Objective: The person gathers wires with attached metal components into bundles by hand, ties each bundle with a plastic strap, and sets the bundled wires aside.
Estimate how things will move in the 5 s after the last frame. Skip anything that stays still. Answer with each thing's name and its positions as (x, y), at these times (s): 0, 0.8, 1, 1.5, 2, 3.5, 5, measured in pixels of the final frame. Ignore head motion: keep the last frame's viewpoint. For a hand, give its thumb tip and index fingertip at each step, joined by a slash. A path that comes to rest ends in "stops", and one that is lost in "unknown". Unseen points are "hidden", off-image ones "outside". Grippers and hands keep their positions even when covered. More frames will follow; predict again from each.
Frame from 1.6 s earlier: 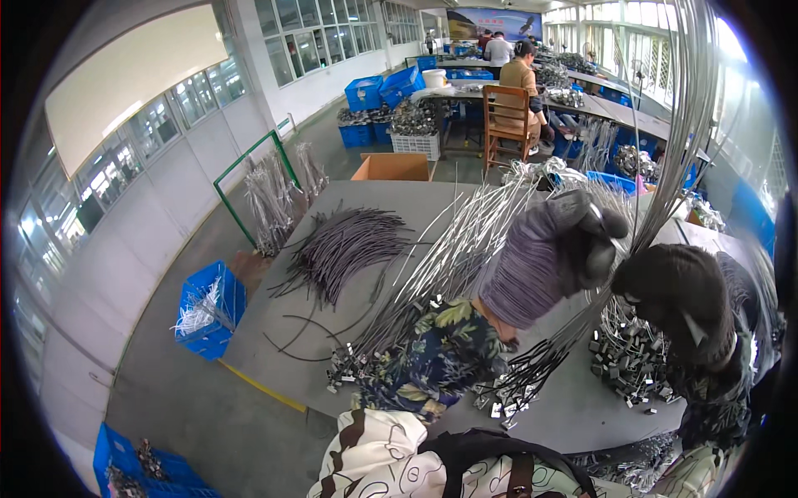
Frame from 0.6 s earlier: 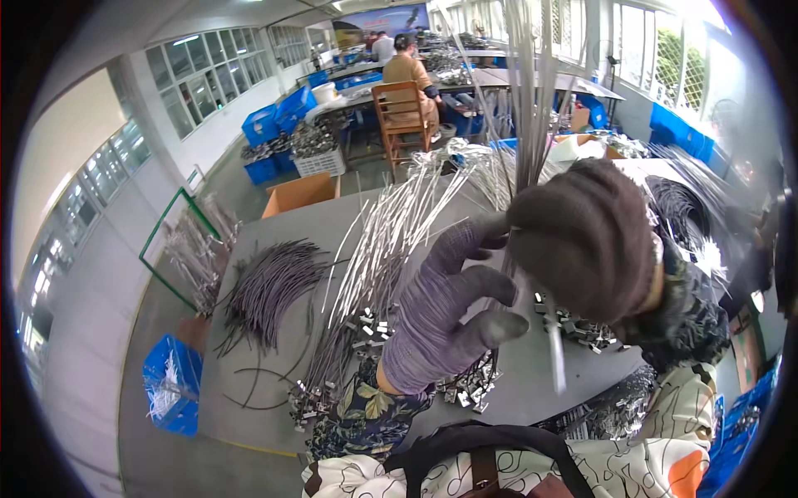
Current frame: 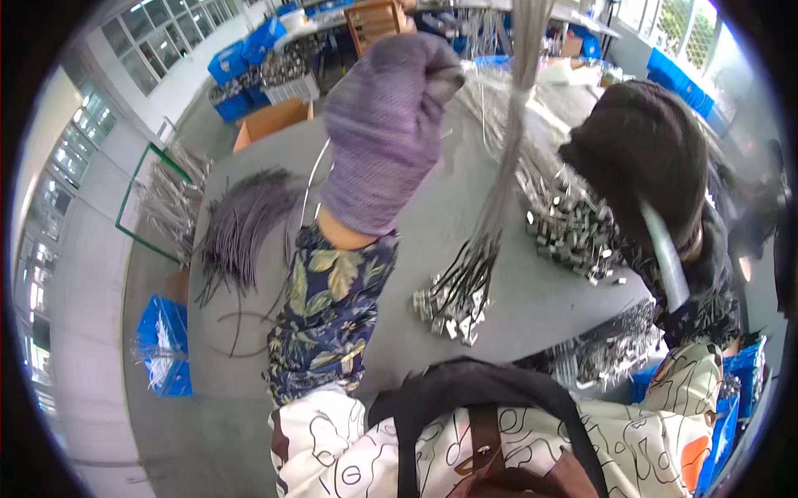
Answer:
bundle of wires with metal ends: (515, 124) (625, 392) (602, 389) (520, 389) (515, 393) hidden hidden
bundle of wires with metal ends: (373, 175) (373, 175) (373, 175) (373, 175) (373, 175) (420, 218) (381, 159)
white plastic strap: (524, 97) (614, 387) (614, 410) hidden hidden hidden hidden
left hand: (445, 87)/(439, 72) (363, 255)/(367, 261) (383, 274)/(385, 277) (336, 299)/(340, 301) (369, 298)/(369, 299) (402, 263)/(394, 255) (412, 92)/(413, 96)
right hand: (546, 157)/(545, 131) (675, 363)/(658, 362) (594, 373)/(584, 376) (514, 380)/(517, 385) (507, 413)/(515, 403) (430, 289)/(429, 276) (406, 276)/(406, 196)

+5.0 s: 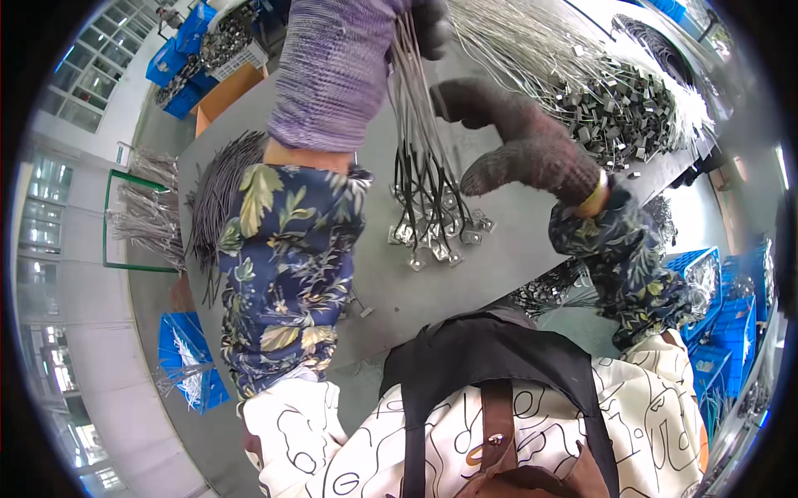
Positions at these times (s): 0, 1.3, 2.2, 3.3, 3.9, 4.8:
bundle of wires with metal ends: (405, 50) (392, 68) (500, 2) outside outside outside
white plastic strap: hidden hidden (612, 2) (344, 16) outside outside
right hand: (464, 191)/(441, 93) (666, 149)/(667, 156) (634, 3)/(624, 5) outside outside (577, 7)/outside

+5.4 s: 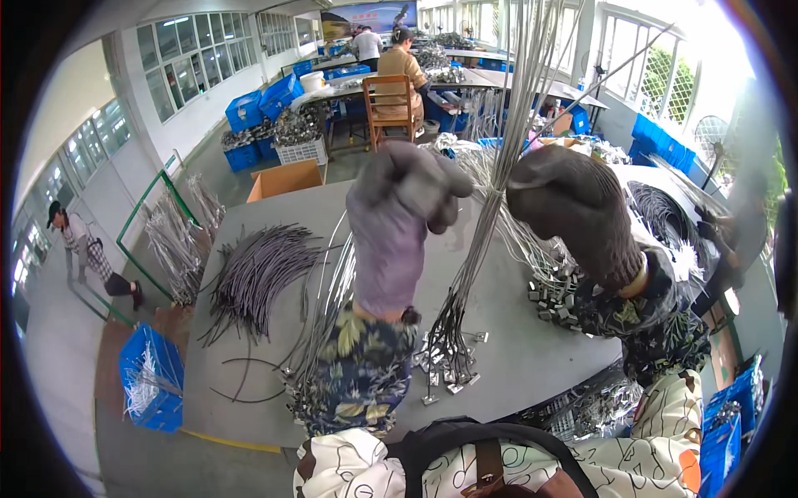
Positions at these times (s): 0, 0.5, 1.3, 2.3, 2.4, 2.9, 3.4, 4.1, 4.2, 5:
bundle of wires with metal ends: (495, 197) (479, 185) (472, 201) (481, 195) (486, 194) (505, 174) (508, 176) (528, 205) (493, 243) outside
white plastic strap: (495, 192) (477, 180) (470, 202) (476, 203) (479, 202) (500, 167) (507, 175) (546, 169) (510, 181) outside
left hand: (440, 156)/(441, 173) (482, 262)/(471, 245) (447, 209)/(443, 197) (463, 224)/(462, 221) (472, 230)/(466, 221) (484, 169)/(484, 140) (494, 179)/(494, 159) (303, 233)/(307, 224) (293, 300)/(293, 298) (336, 350)/(309, 325)
right hand: (515, 207)/(517, 194) (493, 217)/(504, 191) (491, 220)/(501, 195) (494, 211)/(495, 181) (494, 210)/(496, 178) (513, 185)/(510, 148) (529, 195)/(519, 167) (560, 199)/(546, 184) (552, 196)/(535, 186) (609, 495)/(602, 492)

